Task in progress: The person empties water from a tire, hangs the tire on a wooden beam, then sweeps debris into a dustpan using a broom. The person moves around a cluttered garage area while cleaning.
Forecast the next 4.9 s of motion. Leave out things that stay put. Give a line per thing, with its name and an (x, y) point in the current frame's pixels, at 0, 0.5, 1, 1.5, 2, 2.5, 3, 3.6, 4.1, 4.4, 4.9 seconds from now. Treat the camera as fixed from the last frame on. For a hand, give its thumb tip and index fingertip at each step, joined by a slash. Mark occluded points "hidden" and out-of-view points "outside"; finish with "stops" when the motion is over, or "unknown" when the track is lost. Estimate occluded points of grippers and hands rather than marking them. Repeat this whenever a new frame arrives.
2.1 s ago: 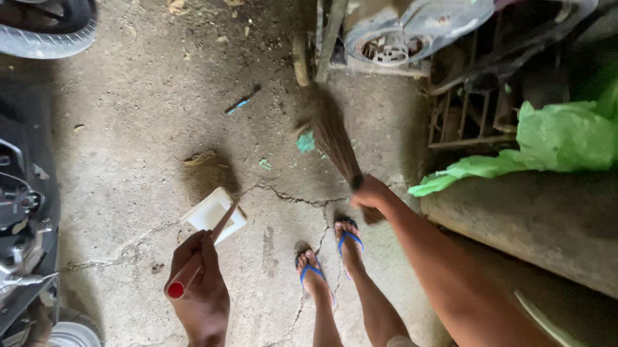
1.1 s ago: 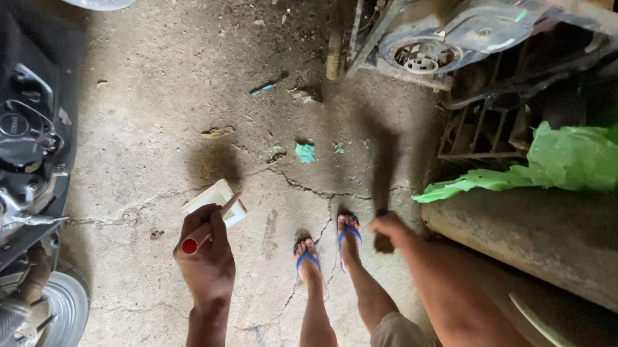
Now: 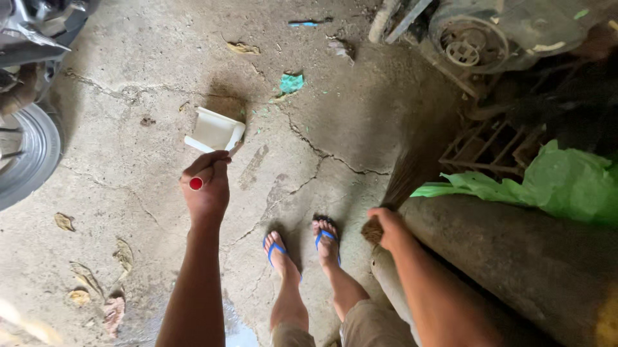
brown stick broom: (401, 183) (384, 173) (315, 185) (355, 132) (367, 81) (323, 67) outside outside outside outside outside
white long-handled dustpan: (214, 133) (201, 149) (189, 135) (226, 100) (200, 72) outside outside outside outside outside outside
left hand: (220, 160)/(226, 156) (199, 182)/(204, 172) (195, 163)/(203, 151) (225, 133)/(232, 125) (210, 93)/(216, 78) outside outside outside outside outside outside
right hand: (363, 213)/(367, 216) (368, 208)/(375, 207) (331, 236)/(331, 220) (345, 176)/(349, 172) (365, 134)/(375, 119) (350, 113)/(347, 98) outside outside outside outside outside

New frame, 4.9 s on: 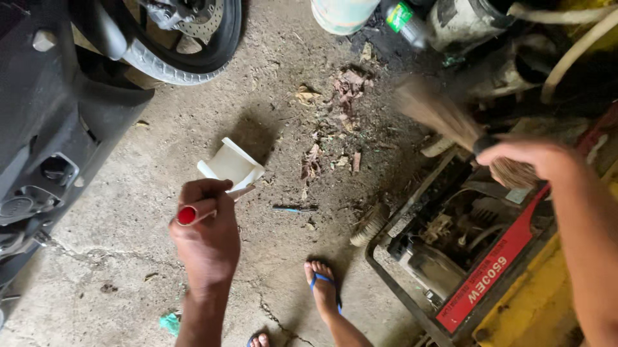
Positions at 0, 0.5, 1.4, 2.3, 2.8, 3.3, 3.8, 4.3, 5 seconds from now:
brown stick broom: (458, 127) (360, 143) (379, 154) (397, 189) (388, 192) (321, 208) (254, 268) (357, 236) (290, 263)
white long-handled dustpan: (232, 168) (215, 172) (123, 235) (155, 241) (144, 249) (108, 281) (95, 303) (71, 334) outside
dry leaves and debris: (333, 116) (303, 141) (212, 266) (212, 266) (212, 266) (212, 266) (173, 321) outside outside
left hand: (220, 191)/(223, 187) (211, 205)/(217, 202) (141, 250)/(145, 240) (175, 263)/(178, 252) (173, 271)/(177, 261) (121, 300)/(128, 289) (95, 325)/(106, 314) outside outside
right hand: (474, 157)/(473, 158) (392, 175)/(388, 162) (390, 196)/(395, 181) (369, 216)/(371, 217) (368, 224)/(372, 219) (350, 265)/(349, 240) (296, 316)/(287, 282) (335, 227)/(339, 230) (277, 315)/(285, 304)

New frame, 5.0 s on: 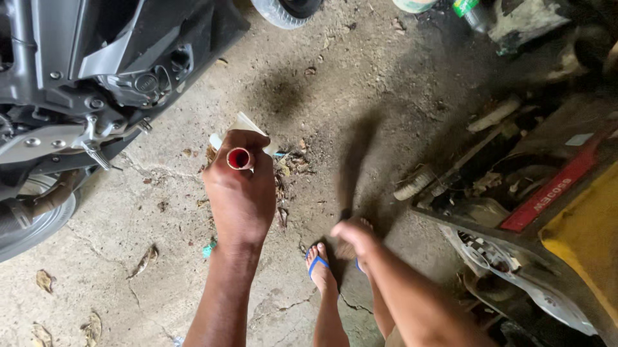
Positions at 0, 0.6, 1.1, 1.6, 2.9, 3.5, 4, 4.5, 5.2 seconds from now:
brown stick broom: (350, 188) (358, 166) (362, 203) (334, 248) (396, 309) (364, 238) (459, 126) (454, 143) (481, 97)
white long-handled dustpan: (239, 130) (201, 146) (199, 177) (214, 251) (221, 259) (255, 206) (386, 72) (451, 2) (435, 1)
left hand: (254, 150)/(263, 142) (209, 166)/(218, 157) (204, 210)/(217, 202) (217, 284)/(224, 272) (233, 298)/(243, 289) (273, 244)/(283, 235) (385, 126)/(396, 120) (441, 24)/(449, 22) (413, 17)/(420, 19)
right hand: (333, 231)/(339, 225) (340, 209)/(348, 202) (353, 260)/(364, 234) (354, 309)/(355, 278) (387, 289)/(388, 291) (369, 308)/(373, 274) (440, 168)/(461, 154) (456, 184)/(459, 175) (484, 141)/(484, 128)

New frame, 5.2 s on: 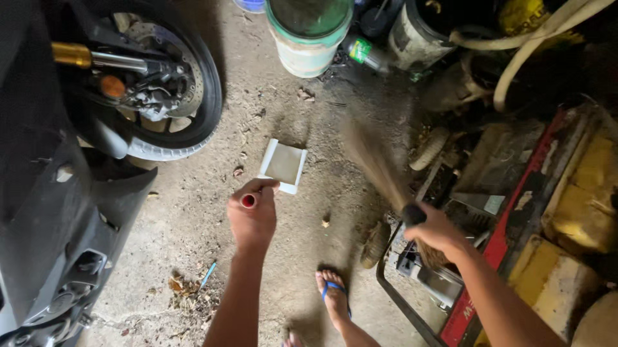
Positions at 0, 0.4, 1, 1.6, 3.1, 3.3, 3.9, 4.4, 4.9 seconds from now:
brown stick broom: (390, 183) (339, 133) (271, 123) (300, 175) (200, 337) outside outside (332, 331) outside
white long-handled dustpan: (283, 165) (270, 167) (149, 228) (99, 320) outside outside outside outside outside
dry leaves and debris: (193, 297) (193, 297) (193, 297) (193, 297) (193, 297) (210, 342) outside stops
left hand: (265, 192)/(275, 186) (259, 206)/(269, 200) (140, 290)/(150, 277) outside outside outside outside outside outside
right hand: (405, 235)/(406, 210) (340, 172)/(346, 167) (288, 165)/(287, 144) (304, 228)/(309, 200) outside/(233, 343) outside outside (309, 329)/(312, 331) outside

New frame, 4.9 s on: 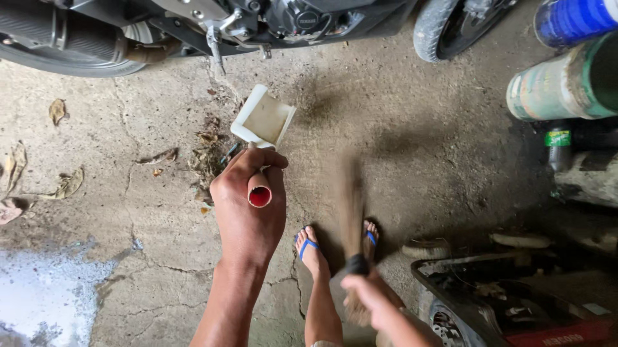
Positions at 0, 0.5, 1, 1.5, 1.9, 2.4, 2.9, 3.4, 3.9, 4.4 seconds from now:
brown stick broom: (353, 231) (286, 226) (311, 192) (452, 155) (342, 147) (418, 137) (287, 141) (250, 164) (292, 186) (241, 204)
white long-handled dustpan: (264, 118) (247, 115) (283, 93) (327, 54) (347, 50) (318, 53) (202, 137) (131, 268) (141, 304) (121, 332)
left hand: (269, 167)/(278, 161) (257, 164)/(266, 160) (283, 139)/(292, 133) (336, 105)/(344, 100) (350, 95)/(360, 91) (325, 107)/(333, 101) (213, 190)/(221, 179) (126, 335)/(131, 320) outside/(159, 338) outside
right hand: (344, 279)/(351, 266) (291, 276)/(297, 258) (302, 233)/(309, 225) (417, 182)/(420, 186) (345, 199)/(348, 188) (404, 126)/(404, 129) (313, 182)/(315, 173) (257, 195)/(261, 191) (266, 199)/(269, 199) (255, 237)/(261, 235)

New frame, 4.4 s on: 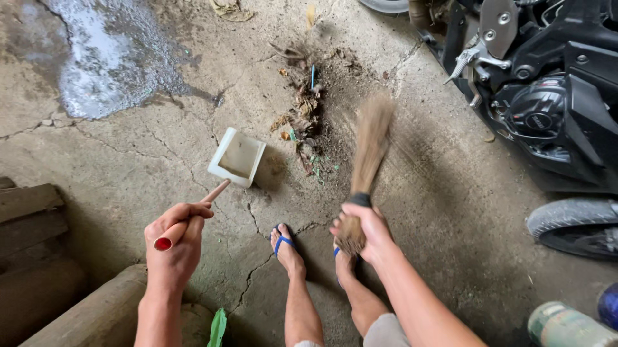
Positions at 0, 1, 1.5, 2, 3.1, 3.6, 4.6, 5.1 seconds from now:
brown stick broom: (365, 173) (357, 248) (269, 147) (209, 159) (407, 175) (301, 99) (297, 71) (271, 67)
white long-handled dustpan: (238, 157) (203, 155) (183, 154) (123, 164) (236, 96) (259, 79) (253, 72) (218, 78)
left hand: (200, 214)/(209, 210) (189, 209)/(195, 206) (144, 223)/(154, 219) (78, 241)/(90, 232) (212, 158)/(219, 154) (233, 131)/(242, 128) (243, 138)/(249, 133) (201, 139)/(209, 132)
right hand: (346, 203)/(348, 206) (337, 235)/(335, 238) (254, 181)/(258, 187) (200, 144)/(202, 148) (378, 180)/(378, 183) (299, 131)/(302, 135) (294, 109)/(297, 107) (264, 100)/(267, 99)

